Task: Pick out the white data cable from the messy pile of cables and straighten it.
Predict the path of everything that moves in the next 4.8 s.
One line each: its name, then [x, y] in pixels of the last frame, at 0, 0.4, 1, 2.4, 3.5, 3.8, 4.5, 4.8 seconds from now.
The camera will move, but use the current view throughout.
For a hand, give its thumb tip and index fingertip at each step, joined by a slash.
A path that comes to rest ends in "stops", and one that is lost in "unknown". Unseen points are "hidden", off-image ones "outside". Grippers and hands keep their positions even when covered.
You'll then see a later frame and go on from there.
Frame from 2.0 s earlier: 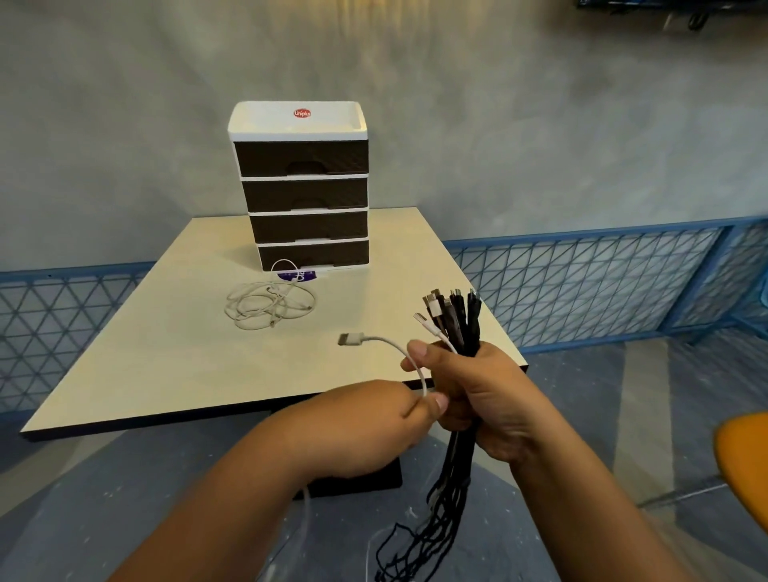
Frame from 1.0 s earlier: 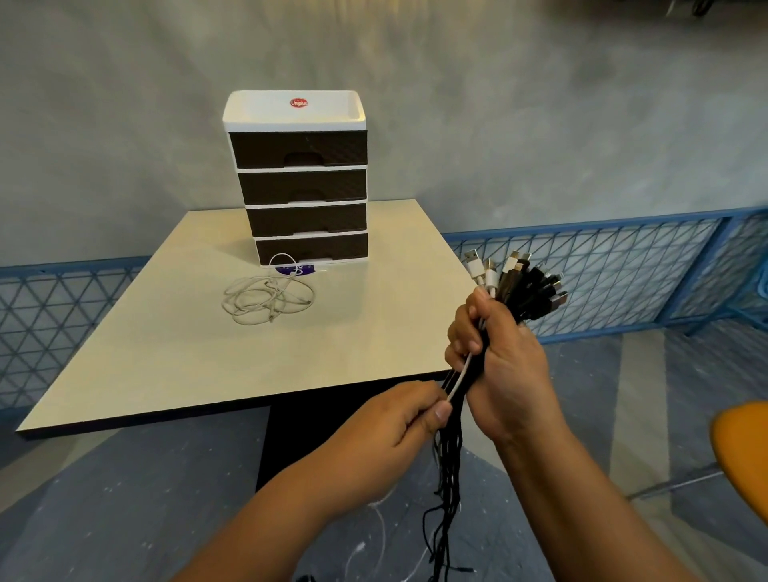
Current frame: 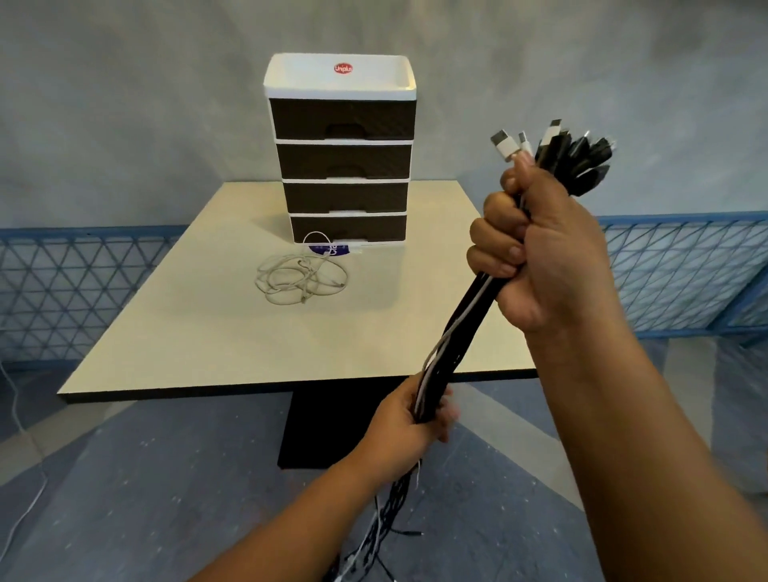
bundle of mostly black cables: [452, 348] [400, 308] [372, 253] [369, 236] [370, 247] [352, 242] [361, 253] [366, 256]
white USB cable: [434, 354] [380, 322] [356, 270] hidden hidden hidden hidden hidden
thick white data cable: [312, 276] [312, 276] [309, 269] [325, 224] [283, 99] [307, 169] [352, 222] [330, 209]
thin white data cable: [274, 275] [274, 275] [274, 275] [274, 275] [274, 275] [274, 275] [305, 258] [282, 234]
left hand: [457, 404]/[451, 400] [381, 431]/[386, 387] [295, 297]/[307, 289] [361, 206]/[369, 208] [293, 87]/[297, 75] [335, 145]/[349, 142] [322, 223]/[324, 227] [275, 222]/[273, 230]
right hand: [520, 160]/[513, 189] [421, 153]/[417, 177] [388, 168]/[386, 181] [393, 164]/[381, 176] [396, 165]/[401, 175] [344, 185]/[342, 178] [391, 174]/[376, 190] [403, 174]/[385, 188]

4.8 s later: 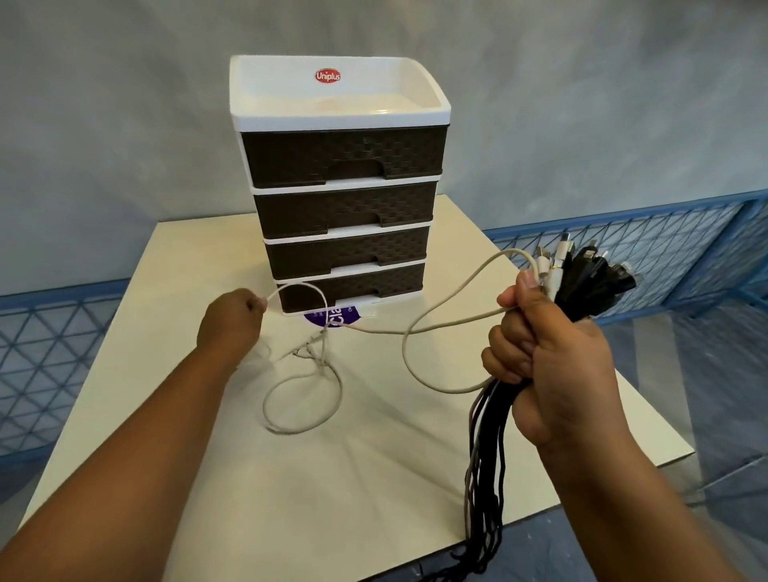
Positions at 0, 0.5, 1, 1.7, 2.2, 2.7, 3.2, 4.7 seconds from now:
bundle of mostly black cables: [492, 420] [484, 420] [502, 438] [494, 440] [562, 483] outside outside outside
thick white data cable: [402, 332] [384, 334] [351, 251] [322, 245] [334, 260] [519, 210] outside outside
thin white data cable: [266, 306] [264, 360] stops
left hand: [261, 299]/[257, 308] [366, 355]/[375, 328] [334, 230]/[339, 228] [300, 236]/[291, 237] [314, 206]/[340, 218] [521, 9]/[576, 54] outside outside
right hand: [525, 272]/[504, 301] [522, 278]/[501, 309] [544, 287]/[521, 320] [537, 291]/[515, 325] [624, 319]/[598, 356] outside outside outside

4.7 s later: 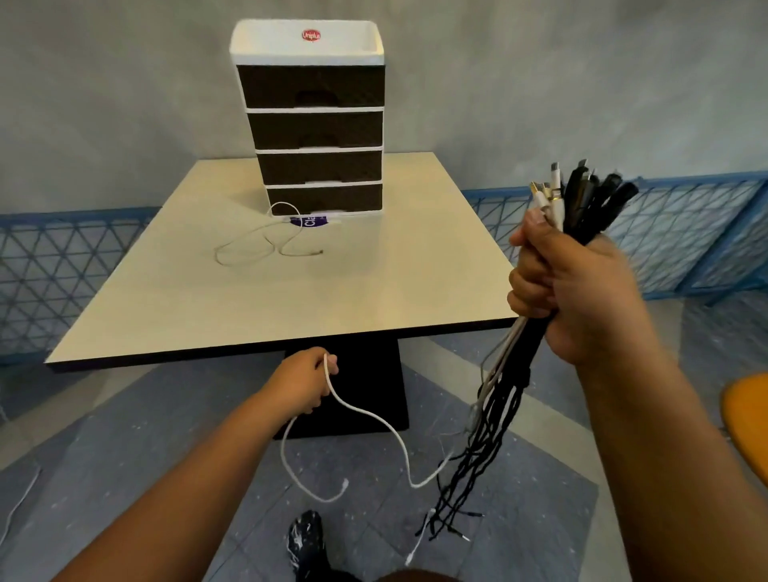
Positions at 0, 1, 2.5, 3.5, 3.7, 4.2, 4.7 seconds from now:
bundle of mostly black cables: [518, 360] [455, 324] [348, 242] [351, 218] [373, 238] [439, 296] [476, 312]
thick white data cable: [390, 428] [438, 341] hidden hidden hidden hidden hidden
thin white data cable: [258, 246] [258, 246] [257, 252] [350, 287] [355, 331] [408, 373] [396, 377]
left hand: [331, 356]/[333, 374] [489, 334]/[483, 338] [303, 243]/[310, 244] [346, 161]/[346, 156] [371, 181]/[370, 175] [440, 224]/[449, 224] [430, 321]/[428, 353]
right hand: [531, 212]/[518, 242] [461, 157]/[453, 190] [340, 151]/[333, 170] [349, 145]/[354, 162] [371, 155]/[372, 170] [439, 190]/[427, 214] [508, 154]/[508, 193]

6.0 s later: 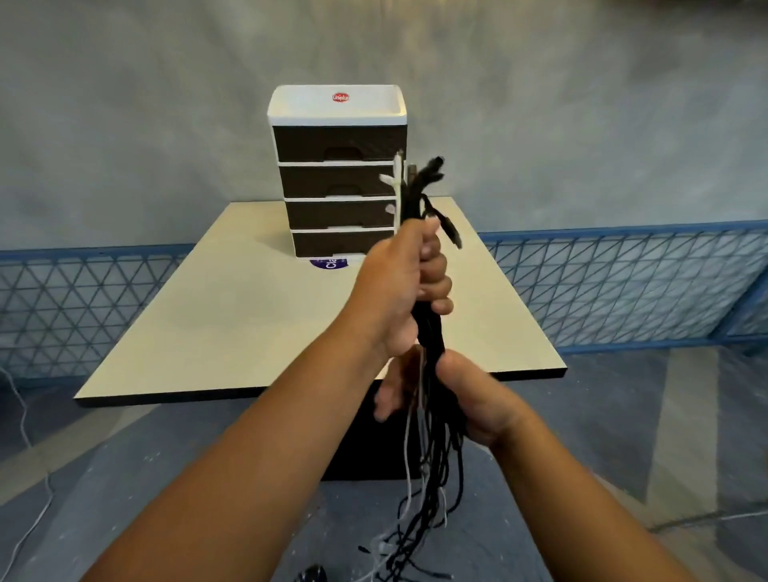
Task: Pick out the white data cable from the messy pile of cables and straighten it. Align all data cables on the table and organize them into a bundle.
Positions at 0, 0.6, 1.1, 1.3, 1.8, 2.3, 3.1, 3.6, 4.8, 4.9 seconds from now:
bundle of mostly black cables: [432, 360] [362, 260] [266, 290] [250, 301] [246, 312] [261, 316] [290, 315] [291, 322] [325, 339] [334, 315]
left hand: [437, 227]/[423, 256] [184, 212]/[177, 232] [141, 276]/[137, 291] [119, 283]/[115, 290] [116, 300]/[115, 302] [154, 284]/[118, 256] [246, 299]/[236, 316] [243, 298]/[239, 315] stops
right hand: [413, 351]/[378, 382] [349, 282]/[358, 287] [277, 296]/[281, 304] [266, 310]/[273, 316] [264, 324]/[267, 321] [261, 322]/[264, 316] [287, 321]/[294, 312] [286, 336]/[290, 334] [361, 360]/[369, 363] [382, 317]/[390, 320]

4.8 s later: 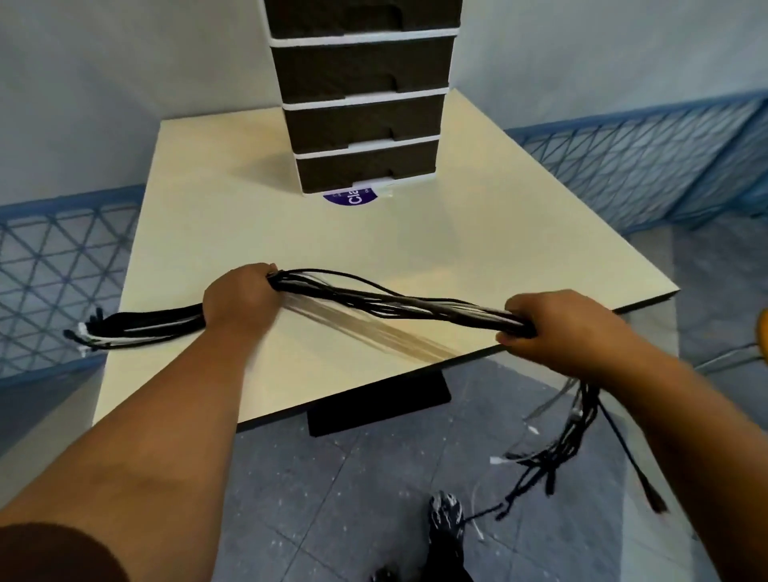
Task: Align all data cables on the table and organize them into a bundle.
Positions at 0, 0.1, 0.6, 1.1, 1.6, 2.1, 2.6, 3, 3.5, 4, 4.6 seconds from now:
bundle of mostly black cables: [420, 308] [424, 274] [387, 252] [388, 254] [387, 259] [366, 267] [367, 265] [380, 262] [409, 247] stops
left hand: [268, 269]/[273, 290] [268, 264]/[275, 288] [261, 275]/[265, 294] [305, 307]/[261, 259] [430, 248]/[417, 239] [421, 226]/[412, 246] [423, 226]/[413, 246] [427, 224]/[412, 253] [420, 228]/[411, 251] [423, 226]/[410, 252] [419, 232]/[409, 248]
right hand: [496, 333]/[516, 337] [513, 271]/[526, 274] [465, 230]/[474, 233] [464, 234]/[470, 238] [460, 235]/[466, 233] [532, 253]/[543, 253] [593, 283]/[591, 277] [578, 228]/[581, 222] [610, 210]/[599, 207] [598, 215]/[583, 206] [482, 245]/[480, 237]

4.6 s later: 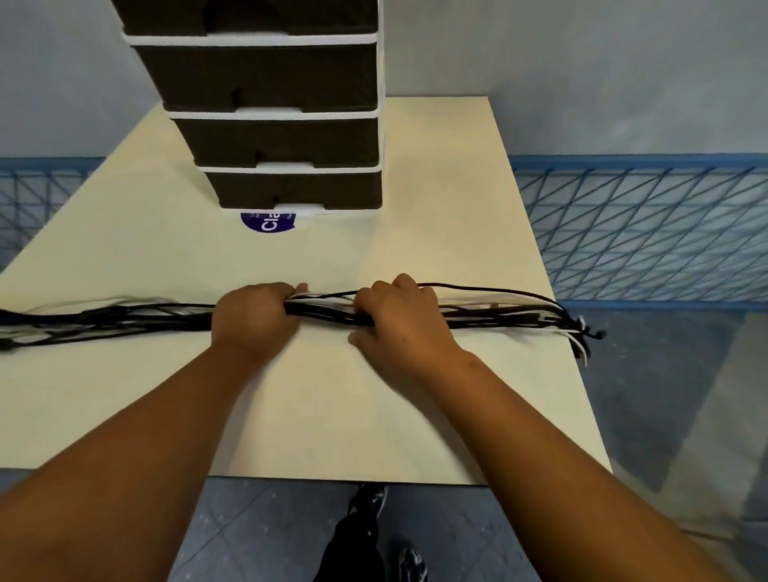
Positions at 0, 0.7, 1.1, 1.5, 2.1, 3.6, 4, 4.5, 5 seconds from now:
right hand: [353, 330]/[362, 317] [538, 310]/[559, 307] [412, 280]/[394, 251] [363, 319]/[382, 315] [436, 260]/[445, 255] [487, 266]/[493, 250] [512, 274]/[510, 247] [543, 262]/[537, 247] [556, 266]/[564, 253]

